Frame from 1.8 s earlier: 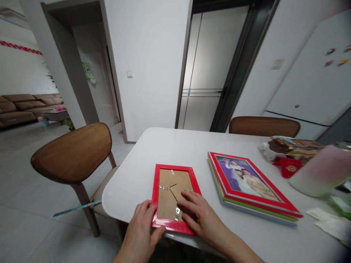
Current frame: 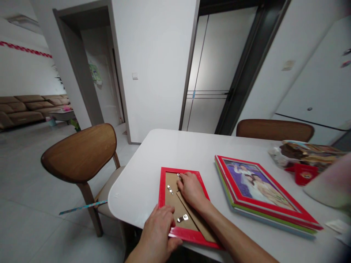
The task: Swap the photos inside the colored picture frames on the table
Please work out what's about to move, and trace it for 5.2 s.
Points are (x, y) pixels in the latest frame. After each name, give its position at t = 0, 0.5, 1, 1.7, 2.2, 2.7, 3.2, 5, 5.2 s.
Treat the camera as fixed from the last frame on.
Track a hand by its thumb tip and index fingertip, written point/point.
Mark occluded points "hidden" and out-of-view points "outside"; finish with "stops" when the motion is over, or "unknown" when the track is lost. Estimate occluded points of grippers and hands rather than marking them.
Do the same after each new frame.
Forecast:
red picture frame (red-dress couple photo): (185, 204) (185, 203) (188, 204) (188, 202) (192, 204) (199, 204) (195, 205) stops
brown backing board: (183, 203) (185, 203) (187, 199) (139, 196) stops
photo of couple in red dress and dark suit: hidden hidden hidden (189, 201) (189, 201) (181, 183) (163, 197) (202, 201) (195, 200)
left hand: (177, 243)/(177, 229) (177, 239)/(178, 228) (176, 225)/(174, 201) (129, 192)/(128, 184) (150, 202)/(147, 185) (184, 208)/(186, 188) (144, 211)/(145, 199) (186, 234)/(185, 205) (184, 240)/(188, 215)
right hand: (178, 180)/(177, 181) (181, 182)/(178, 176) (194, 206)/(189, 193) (208, 203)/(207, 191) (213, 200)/(212, 183) (214, 200)/(217, 182) (215, 208)/(212, 198) (214, 191)/(203, 179) (208, 189)/(197, 181)

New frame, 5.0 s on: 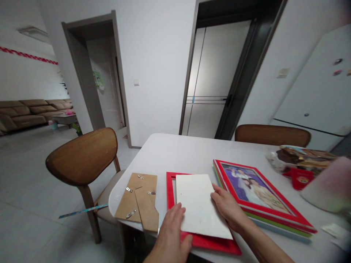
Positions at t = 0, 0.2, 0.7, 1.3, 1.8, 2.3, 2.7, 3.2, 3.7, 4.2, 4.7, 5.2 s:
red picture frame (red-dress couple photo): (195, 208) (195, 208) (195, 208) (195, 208) (195, 208) (190, 204) (190, 204) (191, 204) (187, 205) (188, 206) (188, 209) (188, 211)
brown backing board: (139, 199) (139, 199) (139, 199) (149, 197) (190, 201) (190, 202) (189, 203) (190, 204) (187, 203) (187, 204) (187, 207) (188, 209)
photo of couple in red dress and dark suit: (200, 204) (194, 202) (191, 205) (191, 204) hidden hidden hidden hidden hidden hidden hidden hidden
left hand: (184, 236)/(183, 207) (182, 241)/(186, 217) (154, 234)/(160, 209) (138, 220)/(140, 204) (184, 230)/(184, 213) (191, 250)/(188, 228) (186, 245)/(185, 230) (185, 246)/(184, 230) (182, 245)/(182, 231) (181, 246)/(181, 230) (181, 253)/(182, 232) (185, 260)/(182, 229)
right hand: (211, 194)/(201, 182) (206, 192)/(196, 185) (197, 193)/(196, 185) (163, 220)/(157, 200) (211, 227)/(205, 210) (207, 216)/(201, 205) (203, 203)/(200, 200) (204, 198)/(200, 201) (198, 220)/(189, 217) (196, 241)/(187, 239) (174, 198)/(174, 207) (182, 181)/(181, 184)

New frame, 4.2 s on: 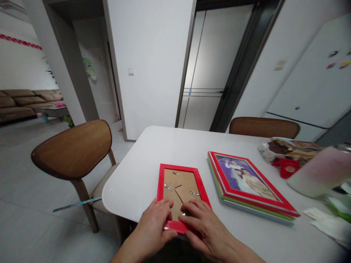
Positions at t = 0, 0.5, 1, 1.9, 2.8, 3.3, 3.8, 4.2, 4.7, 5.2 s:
red picture frame (red-dress couple photo): (182, 197) (182, 200) (183, 202) (198, 176) (254, 173) (191, 145) (183, 143) (183, 143) (183, 143) (184, 147)
photo of couple in red dress and dark suit: hidden hidden hidden (203, 175) (255, 172) (192, 145) (184, 143) (184, 143) (184, 143) (184, 146)
red picture frame with purple photo: (245, 178) (245, 178) (245, 178) (245, 178) (257, 197) (191, 162) (186, 150) stops
lime green picture frame: (252, 206) (252, 206) (252, 206) (252, 206) (257, 204) (191, 166) (185, 165) stops
pale blue picture frame: (252, 211) (252, 211) (252, 211) (252, 211) (258, 209) (190, 168) (184, 168) stops
left hand: (175, 235)/(175, 220) (175, 242)/(176, 222) (178, 248)/(176, 219) unknown
right hand: (189, 230)/(180, 228) (168, 190)/(169, 198) (177, 173)/(176, 176) (214, 184)/(205, 172) (290, 184)/(270, 181) (212, 155)/(208, 155) (219, 155)/(220, 149) (213, 156)/(215, 127) (210, 142)/(201, 165) (186, 166)/(182, 160)

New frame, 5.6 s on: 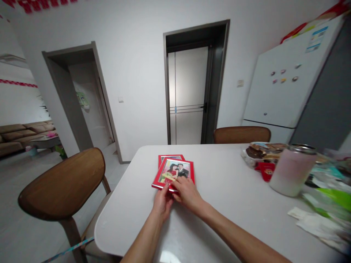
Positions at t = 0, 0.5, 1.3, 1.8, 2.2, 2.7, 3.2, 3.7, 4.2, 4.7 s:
red picture frame (red-dress couple photo): (175, 173) (201, 228) (191, 237) (187, 235) (186, 233) (184, 232) (185, 232) (186, 236) (189, 231) (188, 225)
brown backing board: hidden (196, 224) (185, 232) (181, 232) (181, 230) (179, 229) (179, 226) (164, 218) (135, 223) (132, 222)
photo of couple in red dress and dark suit: (175, 172) hidden hidden hidden hidden hidden hidden hidden (188, 229) (188, 219)
left hand: (169, 183)/(171, 182) outside/(212, 239) (180, 252)/(175, 221) (164, 237)/(164, 213) (163, 235)/(162, 212) (163, 235)/(162, 213) (164, 234)/(162, 212) (154, 210)/(157, 210) (125, 214)/(124, 215) outside/(204, 216)
right hand: (175, 192)/(171, 185) (220, 206)/(211, 192) (203, 224)/(197, 221) (179, 202)/(176, 204) (172, 205)/(171, 204) (174, 223)/(169, 223) (185, 242)/(179, 226) (178, 219)/(174, 208) (205, 216)/(202, 202) (199, 205)/(201, 189)

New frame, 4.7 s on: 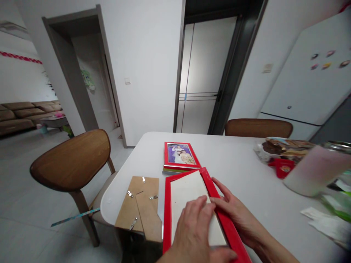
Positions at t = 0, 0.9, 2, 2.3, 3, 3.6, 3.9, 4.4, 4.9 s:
brown backing board: (140, 205) (140, 205) (140, 205) (140, 205) (140, 205) (143, 206) (185, 212) (199, 208) (200, 208)
photo of couple in red dress and dark suit: (193, 205) (166, 207) (195, 209) (201, 211) (196, 210) (197, 211) (197, 211) hidden hidden
left hand: (227, 252)/(215, 206) (147, 220)/(147, 205) (175, 205)/(171, 192) (184, 238)/(183, 212) (177, 254)/(179, 221) (129, 229)/(135, 208) (175, 241)/(176, 215) (195, 243)/(193, 222) (202, 262)/(193, 228)
right hand: (210, 194)/(211, 178) (216, 201)/(215, 191) (204, 199)/(199, 188) (211, 199)/(203, 186) (205, 194)/(206, 187) (148, 229)/(145, 203) (206, 236)/(193, 214) (216, 232)/(207, 215) (216, 205)/(209, 204)

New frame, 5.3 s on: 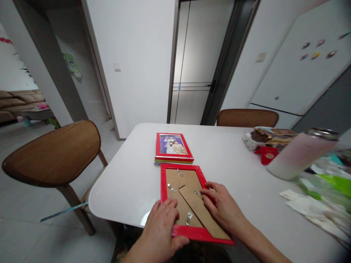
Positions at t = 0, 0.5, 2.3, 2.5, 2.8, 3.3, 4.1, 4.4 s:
red picture frame (red-dress couple photo): (188, 199) (184, 197) (218, 196) (240, 190) (256, 188) (244, 186) (242, 190) (242, 190)
brown backing board: (188, 198) (185, 196) (210, 195) (214, 183) hidden hidden hidden hidden
photo of couple in red dress and dark suit: hidden hidden hidden hidden (253, 187) (244, 185) (242, 188) (242, 188)
red picture frame with purple photo: (173, 145) (173, 145) (173, 145) (173, 145) (173, 145) (173, 145) (171, 163) (190, 180)
right hand: (204, 197)/(198, 195) (194, 229)/(183, 227) (215, 190)/(202, 184) (223, 187)/(216, 176) (253, 176)/(252, 167) (249, 175)/(245, 171) (173, 185)/(171, 175) (207, 176)/(201, 161)

